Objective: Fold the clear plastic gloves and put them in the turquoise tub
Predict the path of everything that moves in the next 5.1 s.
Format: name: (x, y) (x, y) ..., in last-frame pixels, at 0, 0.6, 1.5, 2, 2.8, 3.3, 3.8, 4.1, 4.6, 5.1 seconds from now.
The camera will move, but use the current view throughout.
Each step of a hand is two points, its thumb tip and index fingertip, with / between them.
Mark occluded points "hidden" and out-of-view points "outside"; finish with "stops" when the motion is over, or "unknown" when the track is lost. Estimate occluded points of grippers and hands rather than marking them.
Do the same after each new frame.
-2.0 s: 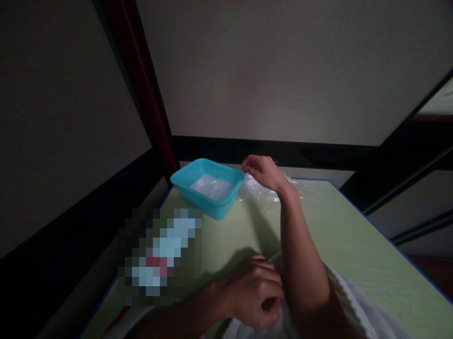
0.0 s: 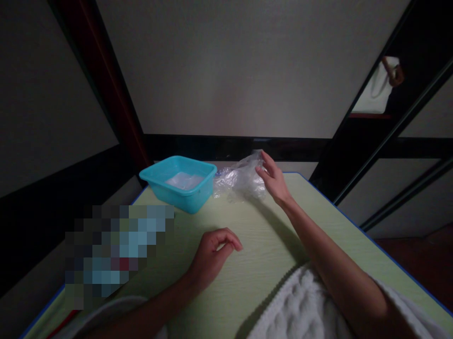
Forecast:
clear plastic glove: (244, 175) (249, 161) (231, 245) (235, 253) (235, 246) (240, 247) (243, 256) (251, 272) (260, 282) (260, 279)
left hand: (236, 244)/(240, 252) (232, 229)/(239, 225) (234, 241)/(222, 210) (232, 249)/(220, 208) (219, 234)/(229, 222) (232, 255)/(239, 238) (241, 297)/(248, 245) (245, 330)/(260, 264) unknown
right hand: (256, 167)/(259, 151) (282, 156)/(269, 131) (268, 268)/(257, 261) (253, 254)/(241, 238) (257, 238)/(246, 235) (257, 237)/(244, 235) (257, 232)/(248, 233) (253, 242)/(240, 237) (257, 231)/(255, 215) (253, 240)/(247, 211)

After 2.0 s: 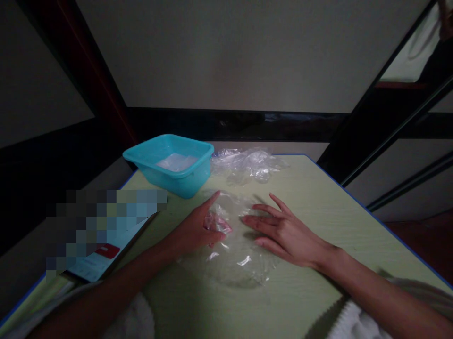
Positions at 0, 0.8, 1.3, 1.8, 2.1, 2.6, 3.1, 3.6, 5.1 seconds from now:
clear plastic glove: (234, 241) (234, 233) (239, 235) (242, 245) (250, 262) (260, 270) (261, 269) (262, 266) (258, 254)
left hand: (229, 237)/(217, 193) (215, 220)/(227, 207) (230, 243)/(238, 224) (239, 287)/(248, 232) (243, 322)/(261, 253) unknown
right hand: (254, 243)/(240, 225) (258, 225)/(246, 222) (259, 226)/(244, 223) (259, 220)/(248, 221) (254, 231)/(239, 224) (258, 217)/(256, 200) (253, 227)/(247, 196) (265, 204)/(270, 182) (256, 212)/(248, 194)

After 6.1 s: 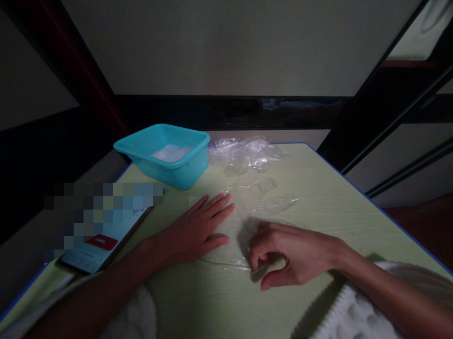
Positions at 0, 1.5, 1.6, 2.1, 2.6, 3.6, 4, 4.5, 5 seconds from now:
clear plastic glove: (242, 224) (249, 235) (253, 238) (253, 242) (245, 237) (259, 231) (260, 261) (252, 251) (247, 257)
left hand: (226, 239)/(234, 209) (241, 278)/(257, 242) (242, 282)/(259, 242) (244, 269)/(255, 239) (230, 231)/(237, 234) (228, 254)/(251, 242) (212, 204)/(249, 220) (218, 227)/(231, 187) (220, 213)/(231, 194)
right hand: (259, 289)/(261, 282) (254, 240)/(262, 249) (255, 220)/(247, 224) (256, 215)/(254, 214) (283, 298)/(284, 290) (279, 226)/(270, 226) (304, 189)/(265, 215) (276, 196)/(257, 194) (266, 249)/(268, 237)

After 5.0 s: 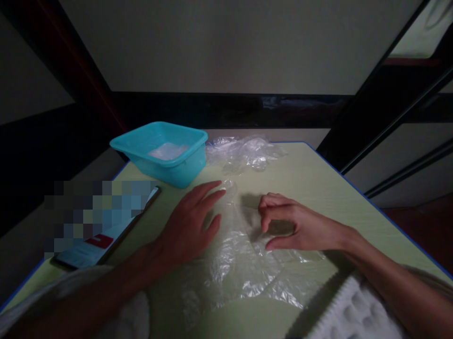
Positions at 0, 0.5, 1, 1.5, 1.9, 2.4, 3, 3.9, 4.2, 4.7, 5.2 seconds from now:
clear plastic glove: (242, 256) (247, 247) (248, 247) (244, 246) (245, 244) (247, 243) (240, 237) (239, 234) (240, 232) (237, 233) (235, 234)
left hand: (217, 212)/(228, 193) (237, 248)/(234, 212) (239, 252)/(243, 218) (241, 252)/(241, 220) (241, 252)/(237, 214) (237, 250)/(237, 213) (232, 242)/(241, 214) (239, 260)/(248, 228) (245, 255)/(248, 218) (246, 257)/(247, 219) (224, 233)/(229, 206)
right hand: (262, 249)/(265, 237) (266, 246)/(268, 254) (270, 202)/(270, 207) (245, 239)/(226, 222) (239, 239)/(235, 203) (264, 200)/(258, 180) (290, 219)/(277, 211) (307, 194)/(282, 190) (258, 216)/(242, 194) (244, 224)/(240, 197) (245, 223)/(241, 196)

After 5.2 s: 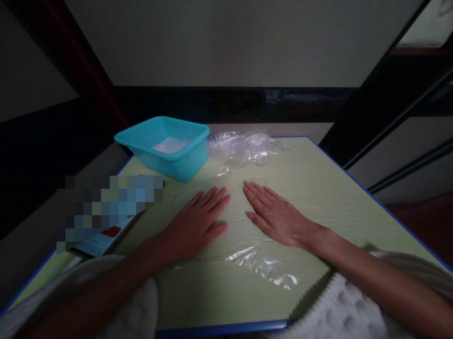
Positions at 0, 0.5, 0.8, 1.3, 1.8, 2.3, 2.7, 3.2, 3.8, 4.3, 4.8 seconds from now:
clear plastic glove: (237, 226) (244, 233) (248, 239) (249, 239) (245, 235) (239, 229) (239, 228) (239, 229) (237, 229) (240, 228) (243, 228)
left hand: (226, 224)/(231, 199) (233, 231)/(236, 201) (242, 224)/(240, 194) (238, 221)/(236, 194) (220, 213)/(218, 188) (213, 203)/(210, 183) (244, 234)/(245, 204) (240, 242)/(242, 204) (217, 240)/(214, 192) (239, 248)/(246, 212) (242, 262)/(254, 226)
right hand: (247, 215)/(243, 190) (251, 208)/(240, 182) (244, 204)/(236, 183) (240, 206)/(235, 184) (241, 202)/(236, 182) (244, 197)/(239, 174) (246, 272)/(230, 206) (249, 282)/(229, 208) (252, 285)/(230, 210) (285, 295)/(285, 288) (310, 313)/(302, 313)

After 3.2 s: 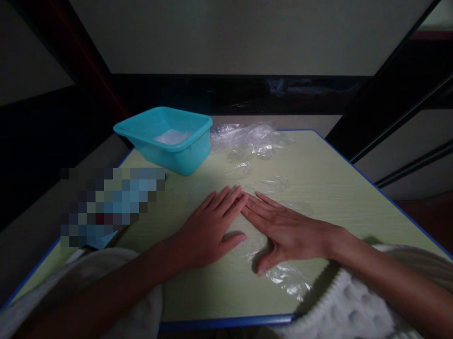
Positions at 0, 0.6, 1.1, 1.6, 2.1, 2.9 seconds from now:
left hand: (243, 236)/(246, 198) (220, 234)/(217, 185) (244, 242)/(251, 205) (246, 256)/(258, 220) (247, 243)/(262, 220) (249, 247)/(258, 248)
right hand: (253, 276)/(232, 202) (257, 279)/(234, 204) (293, 290)/(292, 283) (316, 307)/(308, 307) (324, 300)/(324, 319) (316, 302)/(313, 311)

